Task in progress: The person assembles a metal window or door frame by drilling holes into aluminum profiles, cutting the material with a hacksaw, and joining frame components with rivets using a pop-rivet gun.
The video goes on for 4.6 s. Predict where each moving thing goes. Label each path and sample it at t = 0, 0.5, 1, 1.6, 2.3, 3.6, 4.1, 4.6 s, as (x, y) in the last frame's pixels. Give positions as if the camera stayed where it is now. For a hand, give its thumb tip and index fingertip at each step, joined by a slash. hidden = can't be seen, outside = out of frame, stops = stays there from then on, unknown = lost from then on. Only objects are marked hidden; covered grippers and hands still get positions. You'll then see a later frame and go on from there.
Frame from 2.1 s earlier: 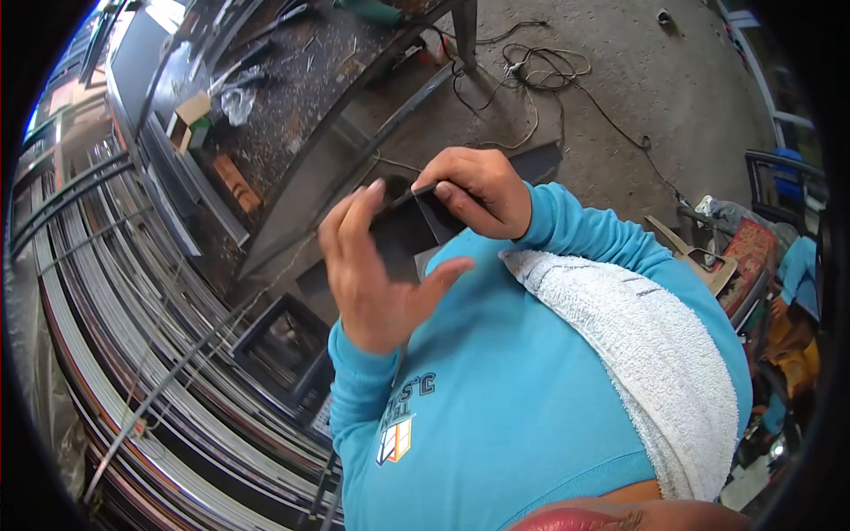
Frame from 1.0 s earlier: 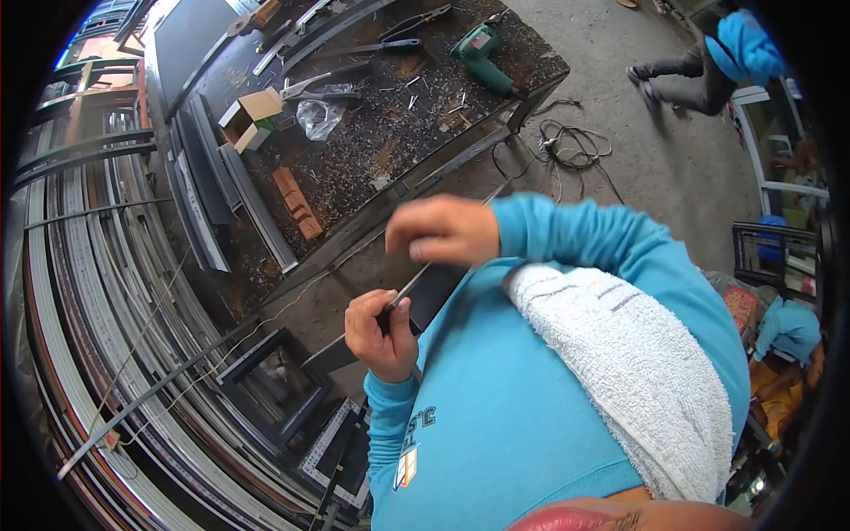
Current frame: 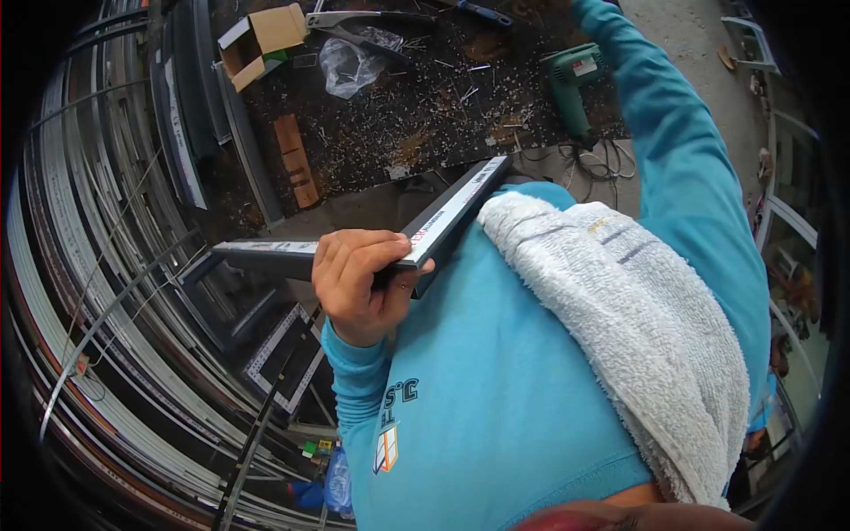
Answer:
dark gray U-shaped aluminum frame: (452, 219) (451, 248) (419, 265) (415, 269) (423, 272) (452, 229) (459, 227) (465, 225)
cutting pliers with dark blue and yellow handles: (506, 20) (588, 169) (572, 210) (569, 238) (579, 231) (645, 170) hidden hidden
left hand: (424, 256)/(400, 245) (455, 305)/(412, 243) (443, 286)/(399, 239) (448, 284)/(399, 228) (453, 278)/(415, 240) (448, 279)/(403, 233) unknown
right hand: outside (669, 169)/(642, 81) (626, 242)/(602, 106) (625, 297)/(614, 146) (606, 283)/(621, 150) (733, 226)/(751, 97) unknown

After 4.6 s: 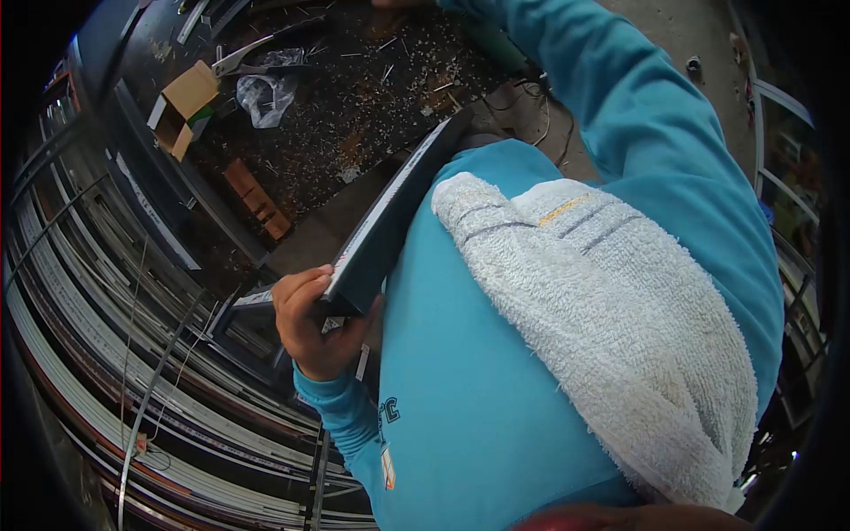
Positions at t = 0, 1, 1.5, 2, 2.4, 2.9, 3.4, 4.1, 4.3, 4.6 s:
dark gray U-shaped aluminum frame: (392, 219) (378, 383) (368, 391) (363, 398) (356, 405) (316, 434) (347, 475) (254, 490) (280, 501) (238, 491)
left hand: (376, 299)/(323, 279) (378, 425)/(338, 422) (374, 435)/(331, 434) (370, 446)/(329, 443) (357, 456)/(320, 455) (337, 515)/(312, 511) (297, 522)/(286, 499) outside outside outside
right hand: (374, 10)/outside (428, 345)/(390, 324) (424, 355)/(388, 332) (418, 364)/(378, 341) (409, 368)/(373, 347) (373, 431)/(344, 418) (376, 450)/(339, 456) (285, 477)/(267, 484) (279, 459)/(265, 467) (345, 434)/(320, 456)

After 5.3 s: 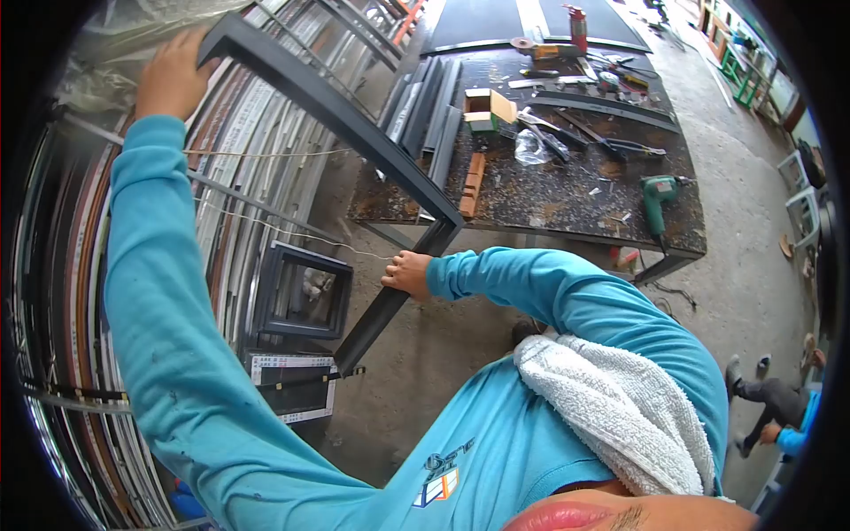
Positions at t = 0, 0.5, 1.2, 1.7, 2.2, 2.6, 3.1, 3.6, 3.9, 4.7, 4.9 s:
dark gray U-shaped aluminum frame: (348, 122) (257, 104) (550, 198) (561, 131) (555, 131) (563, 156) (565, 152) (559, 154) (563, 160) (553, 174) (550, 178)
green electric drill: (656, 200) (656, 200) (656, 200) (656, 200) (656, 200) (654, 180) (669, 195) (657, 173) (587, 122) stops
left hand: (211, 58)/(202, 25) (137, 339)/(137, 323) (351, 153)/(381, 147) (438, 113)/(432, 110) (452, 128)/(444, 119) (455, 126)/(450, 117) (477, 124)/(471, 116) (469, 128)/(461, 116) (468, 141)/(459, 124) unknown
right hand: (411, 289)/(386, 279) (315, 146)/(292, 137) (720, 126)/(716, 125) (695, 99)/(670, 99) (695, 114)/(684, 116) (642, 213)/(668, 201) (671, 239)/(695, 228) (653, 221)/(680, 221) (653, 201)/(667, 191) unknown

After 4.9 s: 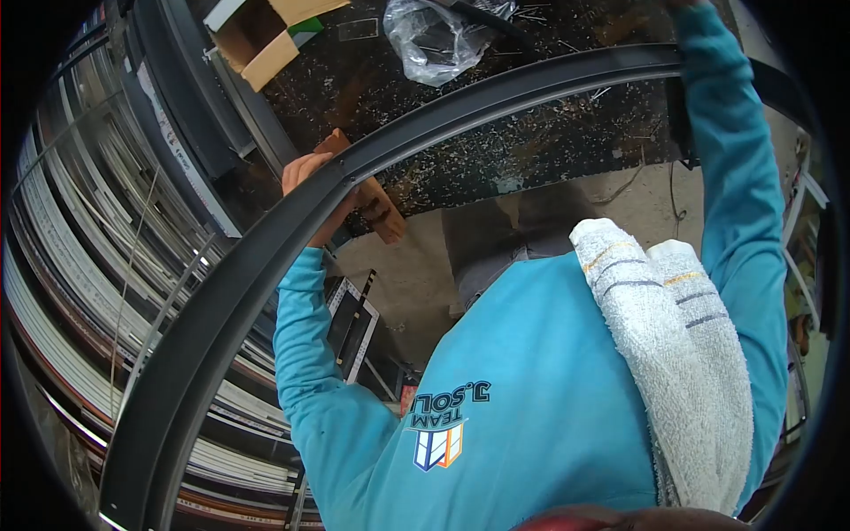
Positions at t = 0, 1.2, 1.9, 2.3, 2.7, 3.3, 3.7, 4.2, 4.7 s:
dark gray U-shaped aluminum frame: (505, 93) (496, 97) (480, 107) (481, 98) (498, 97) (502, 83) (512, 74) (519, 89) (533, 82)
flat file with blue and black handle: hidden (453, 75) (337, 50) (411, 110) (457, 227) (379, 191) (395, 224) (378, 189) (394, 208)
left hand: (352, 184)/(330, 154) (357, 182)/(329, 154) (493, 132)/(468, 92) (485, 115)/(463, 80) (489, 115)/(463, 84) (506, 103)/(464, 76) (530, 96)/(484, 76) (529, 103)/(476, 83) (516, 107)/(473, 73)
right hand: outside (510, 104)/(472, 54) (446, 60)/(375, 36) (510, 109)/(468, 100) (554, 209)/(521, 196) (428, 173)/(409, 157) (426, 182)/(421, 174) (429, 167)/(422, 159) (428, 162)/(420, 154)

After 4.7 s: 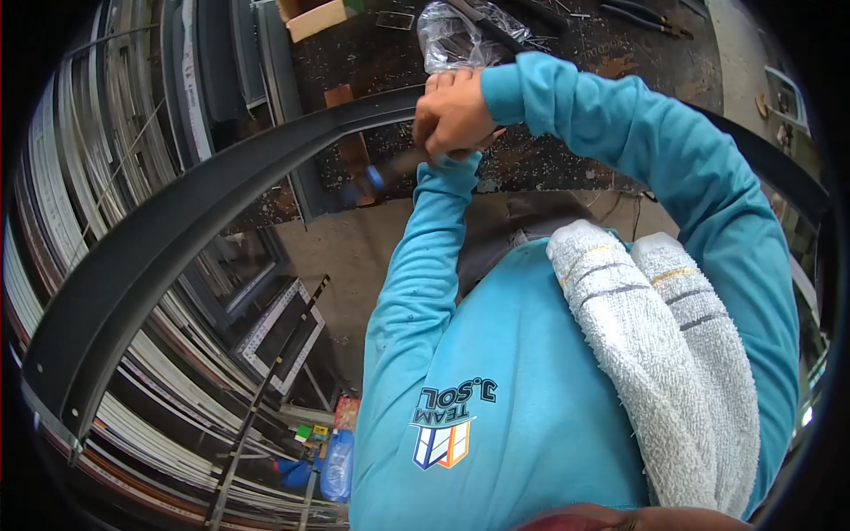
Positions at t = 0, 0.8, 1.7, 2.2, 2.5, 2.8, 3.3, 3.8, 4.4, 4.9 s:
dark gray U-shaped aluminum frame: (531, 100) (504, 98) (482, 109) (489, 113) (495, 111) (495, 114) (487, 113) (498, 113) (487, 109) (482, 112)
flat file with blue and black handle: (392, 170) (489, 66) (513, 64) (539, 54) hidden hidden hidden (523, 23) stops
left hand: (512, 117)/(482, 82) (503, 126)/(485, 88) (334, 140)/(336, 120) (336, 141)/(336, 121) (337, 143)/(338, 119) (338, 148)/(338, 120) (340, 152)/(339, 119) (333, 143)/(330, 122) (331, 142)/(334, 122) (344, 150)/(336, 125)
right hand: (432, 136)/(424, 132) (547, 116)/(525, 92) (540, 110)/(529, 81) (557, 75)/(540, 46) (574, 44)/(555, 22) (572, 43)/(559, 22) (574, 52)/(570, 29) (561, 76)/(553, 54) (505, 100)/(494, 82) (485, 119)/(470, 77)

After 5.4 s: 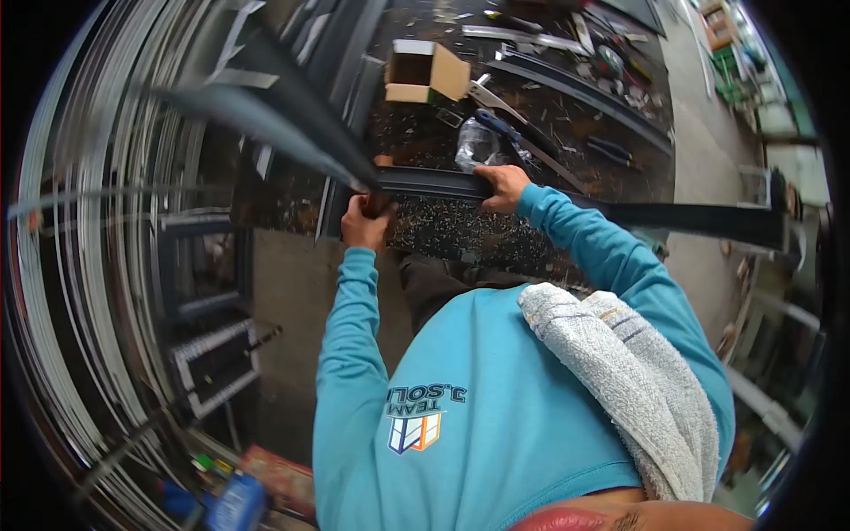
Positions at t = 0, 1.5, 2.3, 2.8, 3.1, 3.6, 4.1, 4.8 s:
dark gray U-shaped aluminum frame: (485, 189) (466, 196) (481, 187) (497, 190) (511, 198) (513, 195) (493, 196) (496, 198)
notched brown wooden block: (380, 196) (354, 241) (384, 212) (394, 208) stops
left hand: (390, 203)/(369, 197) (365, 182)/(356, 176) (386, 224)/(363, 218) (404, 237)/(388, 233) (402, 222)/(375, 207) (394, 201)/(390, 173) stops
right hand: (486, 206)/(477, 171) (498, 205)/(479, 176) (483, 207)/(472, 175) (489, 204)/(475, 174) (491, 210)/(480, 179) (495, 212)/(485, 177) (540, 209)/(544, 187) (621, 251)/(655, 256)

